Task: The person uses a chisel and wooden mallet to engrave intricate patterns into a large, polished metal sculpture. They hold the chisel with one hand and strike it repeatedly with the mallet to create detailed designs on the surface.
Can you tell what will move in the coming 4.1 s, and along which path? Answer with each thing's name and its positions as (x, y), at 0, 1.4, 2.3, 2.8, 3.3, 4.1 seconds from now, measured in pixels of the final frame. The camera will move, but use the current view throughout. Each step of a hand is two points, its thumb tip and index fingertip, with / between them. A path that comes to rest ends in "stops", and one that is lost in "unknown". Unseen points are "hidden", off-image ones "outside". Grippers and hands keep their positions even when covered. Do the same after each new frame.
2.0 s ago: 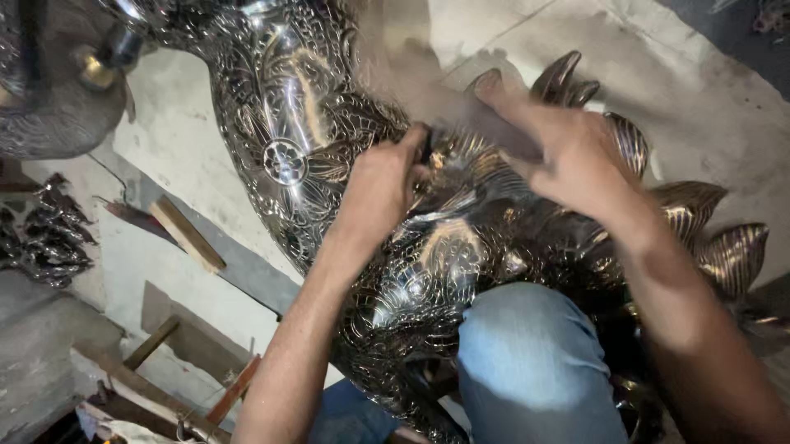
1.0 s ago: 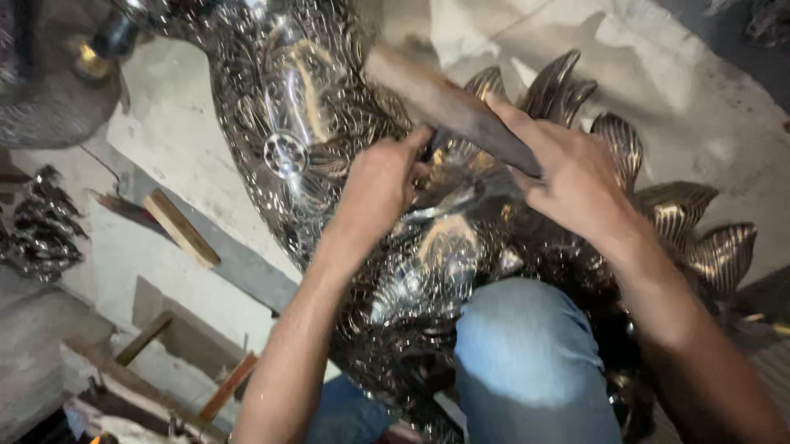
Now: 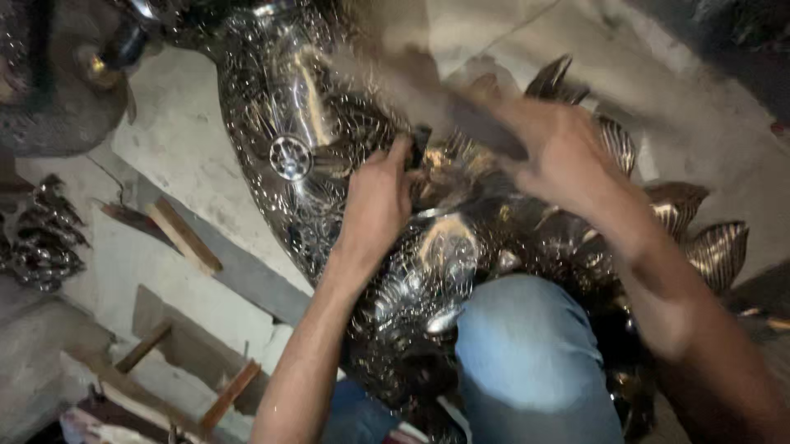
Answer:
wooden mallet stick: (438, 105) (438, 116) (436, 117) (440, 89) (467, 65) (449, 86)
right hand: (500, 150)/(473, 91) (498, 155)/(471, 102) (500, 167)/(477, 101) (488, 149)/(481, 78) (507, 127)/(505, 50) (498, 131)/(494, 74)

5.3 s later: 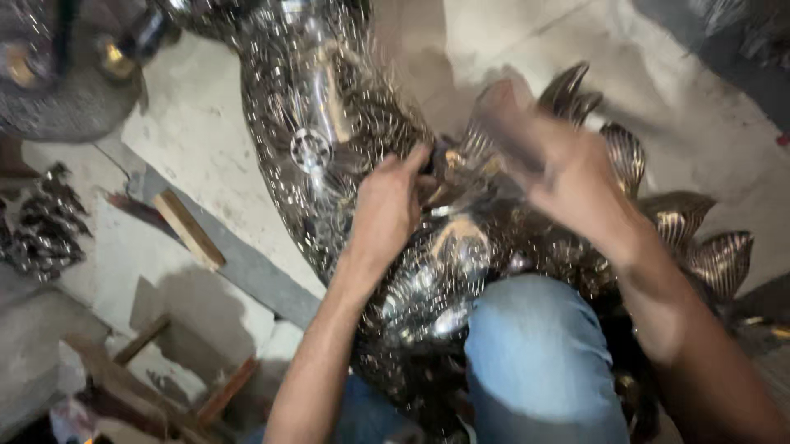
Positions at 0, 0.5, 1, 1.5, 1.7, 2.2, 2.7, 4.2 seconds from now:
wooden mallet stick: (475, 105) (510, 134) (638, 135) (624, 135) (657, 120) (527, 88) (400, 121) (423, 160)
small metal chisel: (433, 160) (395, 155) (376, 143) (423, 97) (427, 147) (421, 174) (418, 181) (424, 189)
left hand: (405, 187)/(425, 147) (399, 178)/(403, 140) (404, 159)/(389, 136) (432, 132)/(430, 101) (439, 180)/(436, 146) (421, 198)/(418, 160) (421, 203)/(413, 174) (413, 212)/(421, 172)
right hand: (497, 160)/(487, 113) (534, 200)/(552, 137) (596, 200)/(635, 174) (594, 208)/(635, 180) (607, 205)/(650, 175) (505, 181)/(526, 166) (484, 161)/(494, 125) (529, 153)/(522, 138)

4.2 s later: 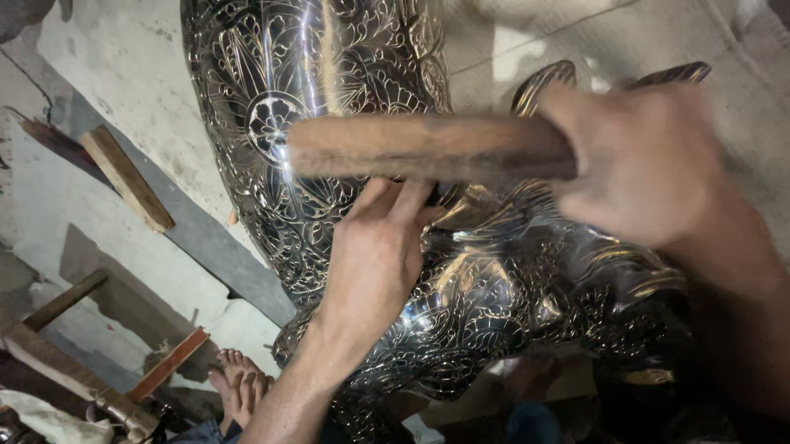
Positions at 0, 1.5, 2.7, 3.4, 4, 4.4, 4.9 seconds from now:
wooden mallet stick: (432, 148) (513, 58) (403, 86) (398, 86) (399, 105) (397, 110) (491, 55)
small metal chisel: (432, 194) (428, 171) (425, 177) (422, 172) (425, 178) (426, 183) (426, 174)
left hand: (412, 219)/(432, 172) (402, 216)/(414, 168) (399, 220)/(410, 168) (404, 218)/(408, 168) (398, 221)/(412, 170) (392, 223)/(414, 168) (410, 217)/(416, 172)
right hand: (566, 164)/(561, 144) (502, 135)/(492, 86) (508, 133)/(521, 119) (504, 134)/(497, 83) (524, 147)/(532, 103) (519, 164)/(521, 126) (517, 118)/(528, 65)

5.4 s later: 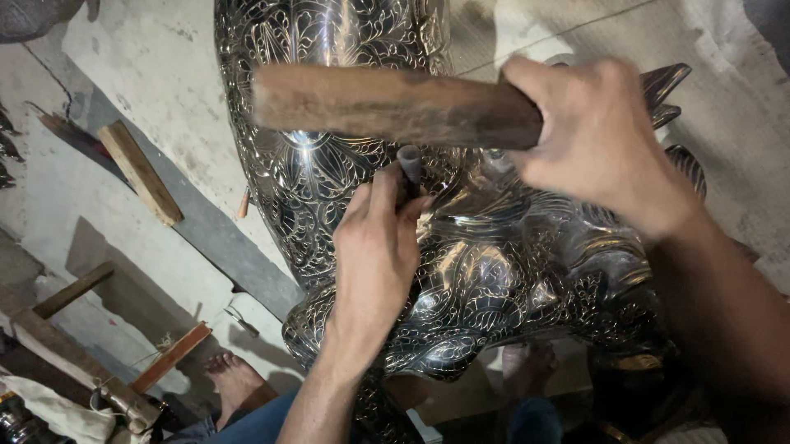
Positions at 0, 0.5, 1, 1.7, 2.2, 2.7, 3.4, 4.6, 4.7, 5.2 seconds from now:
wooden mallet stick: (397, 106) (416, 66) (377, 104) (392, 124) (385, 109) (379, 127) (354, 87) (331, 93) (365, 140) (304, 65)
small metal chisel: (411, 170) (411, 164) (410, 168) (409, 174) (408, 173) (408, 175) (404, 171) (394, 175) (394, 187) (386, 182)
left hand: (413, 202)/(401, 163) (413, 202)/(400, 163) (402, 209)/(395, 157) (408, 203)/(398, 165) (406, 205)/(396, 160) (409, 205)/(389, 153) (398, 209)/(395, 164) (404, 203)/(386, 171) (405, 204)/(387, 185) (397, 211)/(375, 174)
right hand: (507, 133)/(518, 115) (460, 128)/(436, 37) (511, 126)/(465, 63) (507, 116)/(481, 92) (529, 118)/(486, 77) (511, 134)/(483, 101) (483, 130)/(455, 85) (468, 107)/(443, 72) (511, 113)/(486, 91) (453, 115)/(429, 58)

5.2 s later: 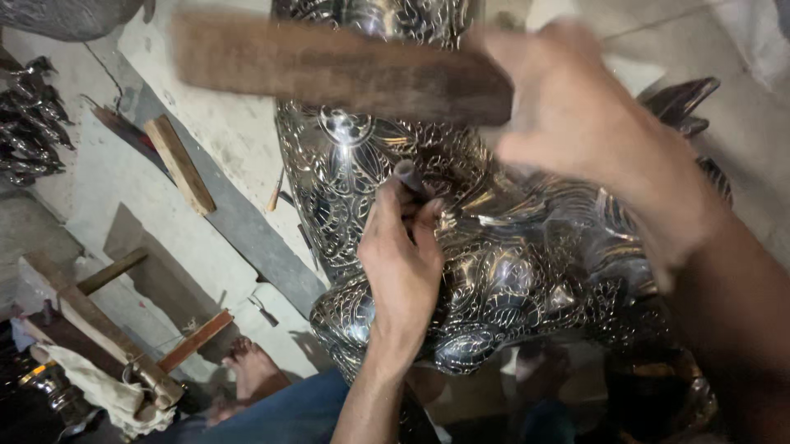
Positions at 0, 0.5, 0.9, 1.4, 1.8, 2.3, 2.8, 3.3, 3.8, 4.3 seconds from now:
wooden mallet stick: (346, 69) (334, 106) (381, 149) (376, 185) (341, 153) (272, 77) (349, 166) (283, 135) (328, 161) (379, 173)
small metal chisel: (413, 181) (417, 185) (413, 194) (416, 213) (410, 190) (409, 197) (411, 199) (411, 197) (409, 198) (412, 203)
left hand: (423, 210)/(403, 173) (430, 208)/(415, 182) (431, 203)/(411, 190) (433, 208)/(417, 197) (425, 205)/(412, 191) (429, 208)/(411, 191) (427, 208)/(413, 200) (431, 209)/(413, 198) (425, 209)/(409, 192) (426, 209)/(411, 190)
right hand: (483, 120)/(463, 66) (493, 97)/(454, 57) (524, 106)/(498, 92) (511, 140)/(481, 126) (465, 109)/(448, 103) (444, 119)/(420, 70) (478, 110)/(447, 99) (433, 121)/(425, 90) (477, 125)/(435, 107) (506, 116)/(469, 94)

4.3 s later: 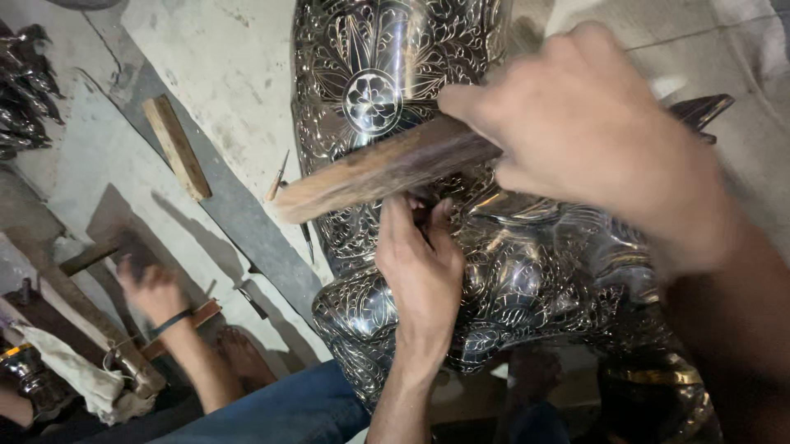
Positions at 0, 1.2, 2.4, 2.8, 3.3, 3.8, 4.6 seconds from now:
wooden mallet stick: (389, 168) (372, 148) (319, 92) (395, 132) (392, 158) (383, 148) (402, 165)
right hand: (520, 119)/(485, 95) (506, 102)/(484, 87) (500, 142)/(473, 76) (525, 129)/(495, 69) (527, 138)/(494, 109) (529, 158)/(489, 106) (532, 157)/(498, 111)

